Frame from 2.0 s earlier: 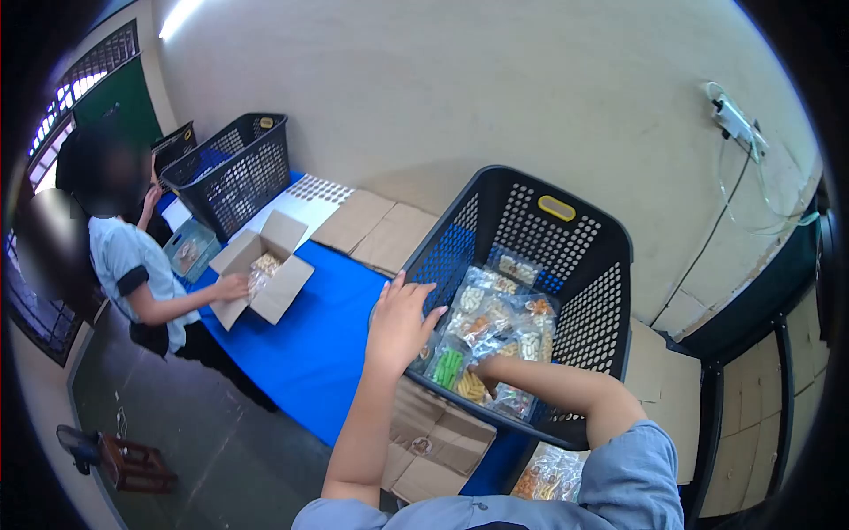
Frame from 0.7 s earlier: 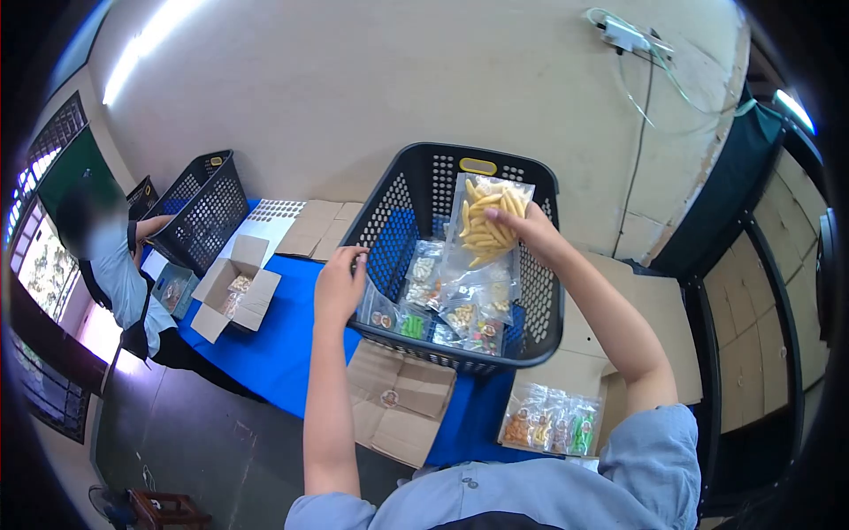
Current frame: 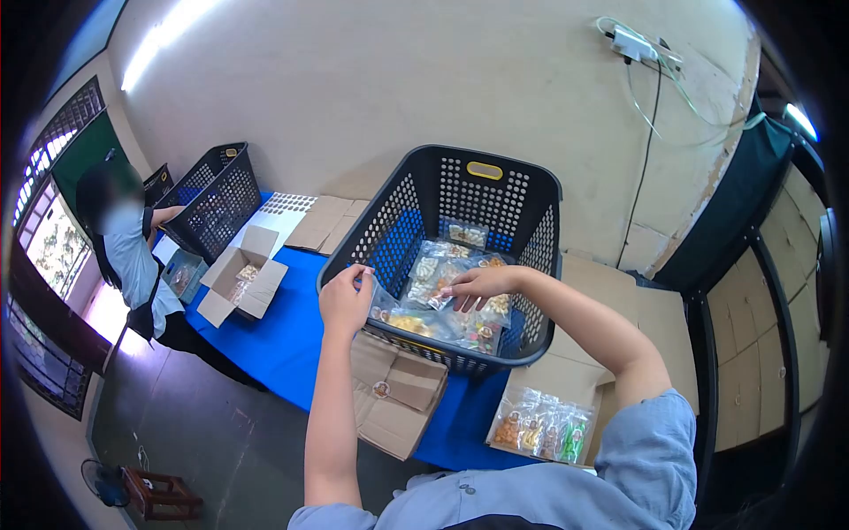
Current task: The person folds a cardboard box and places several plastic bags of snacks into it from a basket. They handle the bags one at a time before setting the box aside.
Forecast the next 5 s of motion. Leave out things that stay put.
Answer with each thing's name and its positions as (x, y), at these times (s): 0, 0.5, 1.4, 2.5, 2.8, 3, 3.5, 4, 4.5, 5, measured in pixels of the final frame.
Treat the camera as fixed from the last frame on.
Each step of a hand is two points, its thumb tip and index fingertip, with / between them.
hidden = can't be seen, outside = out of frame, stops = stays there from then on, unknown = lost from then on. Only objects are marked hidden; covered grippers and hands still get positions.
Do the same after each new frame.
clear bag of white snacks: (424, 269) (426, 267) (479, 224) (563, 383) (598, 391) (595, 391) (608, 388) (613, 402) (615, 399) (612, 430)
left hand: (367, 272)/(368, 275) (369, 272)/(371, 273) (383, 283)/(389, 282) (575, 398)/(566, 380) (600, 407)/(593, 390) (595, 395)/(592, 385) (605, 411)/(604, 387) (605, 427)/(606, 399) (605, 407)/(609, 394) (608, 445)/(606, 412)
right hand: (445, 285)/(445, 298) (437, 286)/(437, 281) (503, 205)/(500, 202) (639, 426)/(636, 420) (612, 410)/(610, 398) (602, 411)/(597, 398) (618, 404)/(614, 389) (620, 409)/(619, 398) (614, 420)/(614, 404) (629, 414)/(626, 409)

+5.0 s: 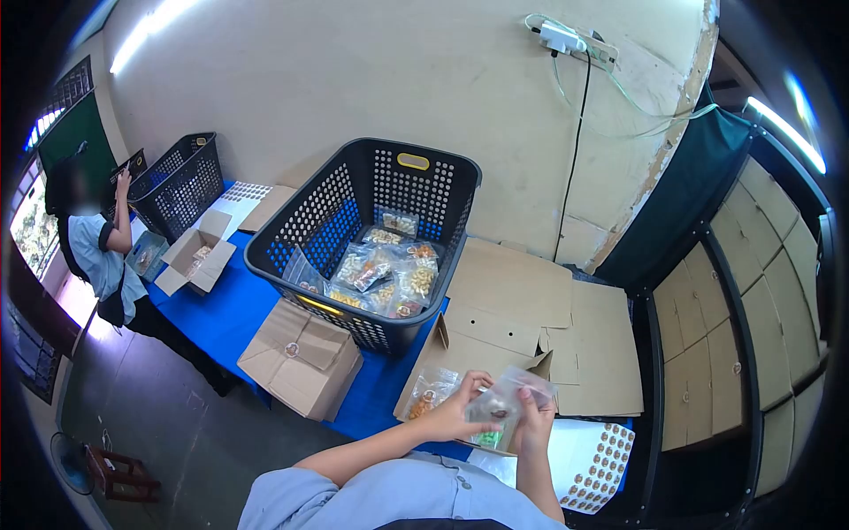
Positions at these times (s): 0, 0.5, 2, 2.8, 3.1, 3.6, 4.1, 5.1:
clear bag of white snacks: (504, 404) (490, 416) (499, 409) (534, 429) (542, 429) (511, 429) (511, 418) (508, 410)
left hand: (497, 419)/(496, 384) (487, 388)/(495, 382) (492, 400)/(499, 399) (495, 440)/(506, 433) (498, 438)/(508, 435) (493, 428)/(498, 427) (493, 432)/(499, 430) (471, 428)/(480, 396)
right hand: (523, 389)/(521, 384) (522, 401)/(507, 392) (513, 397)/(510, 399) (540, 429)/(559, 409) (541, 430)/(551, 415) (521, 426)/(526, 409) (507, 438)/(512, 422) (490, 422)/(490, 400)

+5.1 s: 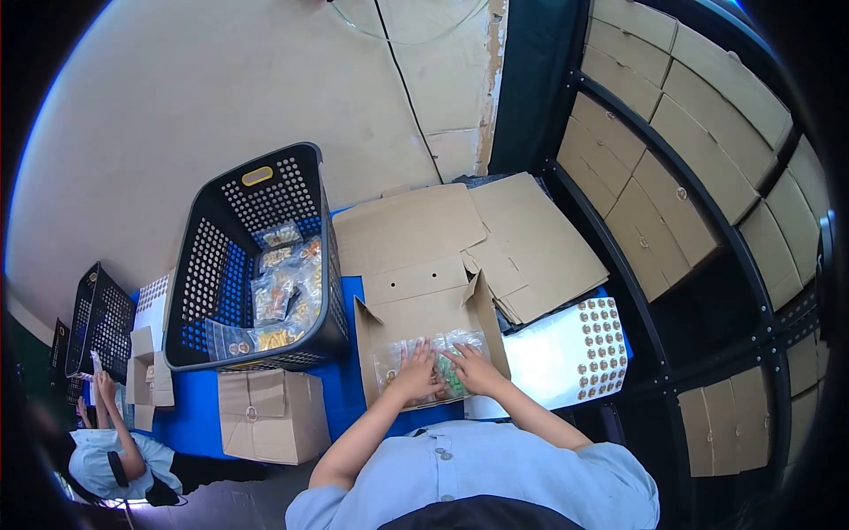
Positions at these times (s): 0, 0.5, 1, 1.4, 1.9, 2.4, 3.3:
second clear bag of white snacks: (263, 301) (263, 301) (263, 301) (263, 301) (263, 301) (275, 306) (215, 303)
left hand: (445, 385)/(436, 350) (419, 379)/(406, 355) (305, 374)/(309, 360) (155, 323)/(152, 316) (176, 341)/(149, 312) (181, 341)/(158, 319) (192, 383)/(184, 369)
right hand: (457, 370)/(445, 351) (434, 385)/(421, 368) (427, 315)/(428, 288) (249, 249)/(232, 229) (246, 305)/(244, 303) (271, 300)/(271, 298) (257, 305)/(235, 284)

